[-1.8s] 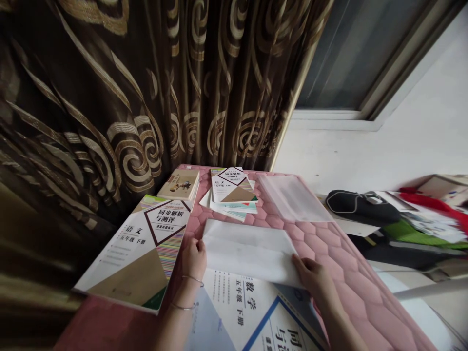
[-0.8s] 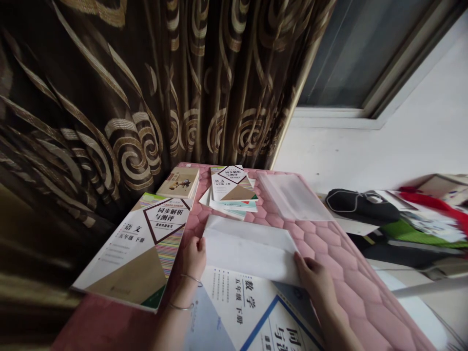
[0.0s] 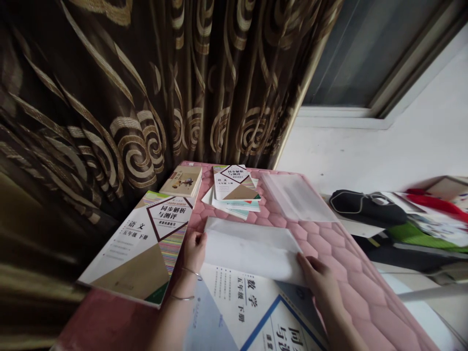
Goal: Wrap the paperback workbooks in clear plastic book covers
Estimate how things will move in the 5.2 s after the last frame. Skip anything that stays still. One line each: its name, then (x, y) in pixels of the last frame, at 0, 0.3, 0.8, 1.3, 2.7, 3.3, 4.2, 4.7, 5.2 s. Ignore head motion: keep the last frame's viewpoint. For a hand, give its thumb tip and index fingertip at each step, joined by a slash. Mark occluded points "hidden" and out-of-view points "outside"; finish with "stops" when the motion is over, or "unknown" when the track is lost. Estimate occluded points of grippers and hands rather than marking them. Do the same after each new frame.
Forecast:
clear plastic book cover: (252, 249) (251, 249) (251, 248) (250, 246) (259, 237) (261, 238) (257, 238) (255, 237) (263, 239)
left hand: (205, 234)/(205, 241) (203, 240)/(204, 243) (204, 235)/(204, 243) (206, 235)/(204, 246) (206, 230)/(202, 235) (207, 230)/(204, 238) (208, 228)/(206, 232) (208, 229)/(204, 235) (207, 229)/(207, 231)
right hand: (297, 255)/(297, 266) (296, 256)/(296, 268) (297, 254)/(298, 269) (298, 252)/(298, 265) (305, 254)/(308, 261) (306, 255)/(309, 262) (306, 254)/(307, 261) (307, 253)/(305, 259) (310, 258)/(308, 263)

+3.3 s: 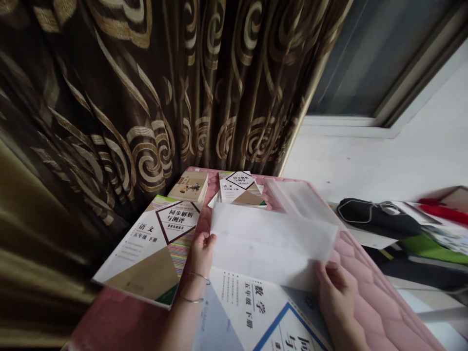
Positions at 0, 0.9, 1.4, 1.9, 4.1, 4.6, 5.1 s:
clear plastic book cover: (268, 244) (264, 243) (263, 242) (271, 245) (277, 246) (283, 244) (280, 244)
right hand: (315, 262)/(318, 270) (315, 261)/(316, 269) (316, 260)/(314, 267) (319, 265)/(317, 271) (332, 267)/(328, 277) unknown

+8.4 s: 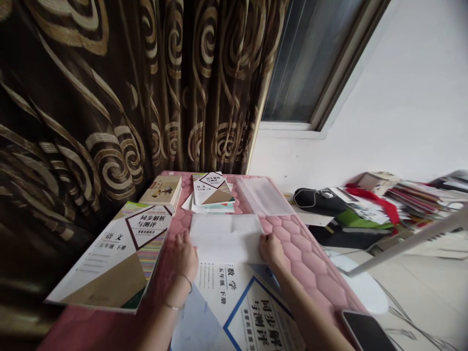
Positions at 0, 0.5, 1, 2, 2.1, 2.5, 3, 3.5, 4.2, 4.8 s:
left hand: (195, 248)/(194, 237) outside/(249, 345) (244, 336)/(250, 315) (223, 246)/(217, 232) (231, 243)/(226, 226) (224, 239)/(222, 225) (211, 228)/(206, 216) (210, 228)/(212, 214) (202, 225)/(194, 215) (198, 247)/(191, 235)

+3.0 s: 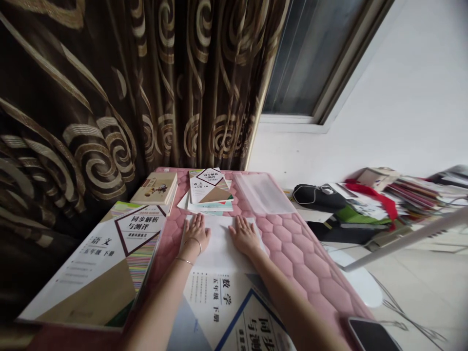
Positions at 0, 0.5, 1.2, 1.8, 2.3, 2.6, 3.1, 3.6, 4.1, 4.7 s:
left hand: (208, 229)/(203, 215) (207, 229)/(209, 214) (199, 226)/(190, 215) (194, 250)/(186, 237) (194, 251)/(187, 239) (195, 251)/(187, 238) (194, 251)/(186, 239) (194, 248)/(185, 236) (251, 257)/(247, 241) (271, 260)/(261, 240)
right hand: (230, 227)/(237, 218) (233, 224)/(242, 216) (240, 228)/(249, 219) (198, 229)/(207, 222) (189, 212)/(198, 210) (188, 225)/(196, 219) (188, 214)/(196, 212) (228, 243)/(227, 232) (256, 246)/(248, 241) (256, 222)/(263, 224)

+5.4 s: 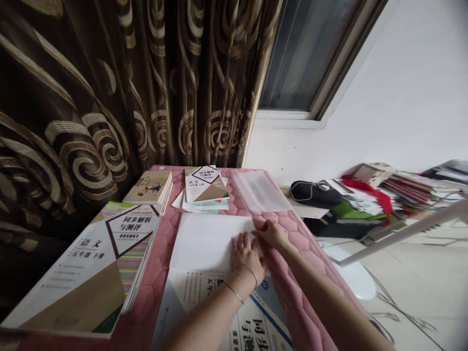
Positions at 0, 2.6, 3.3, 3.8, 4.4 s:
blue and white math workbook: (218, 291) (209, 279) (236, 284) (245, 278) (240, 279)
clear plastic book cover: (213, 242) (163, 277) (198, 279) (245, 282) (241, 282)
left hand: (266, 258)/(255, 238) (144, 259)/(139, 263) unknown
right hand: (259, 226)/(264, 224) (241, 222)/(237, 219) (201, 265)/(202, 243) unknown

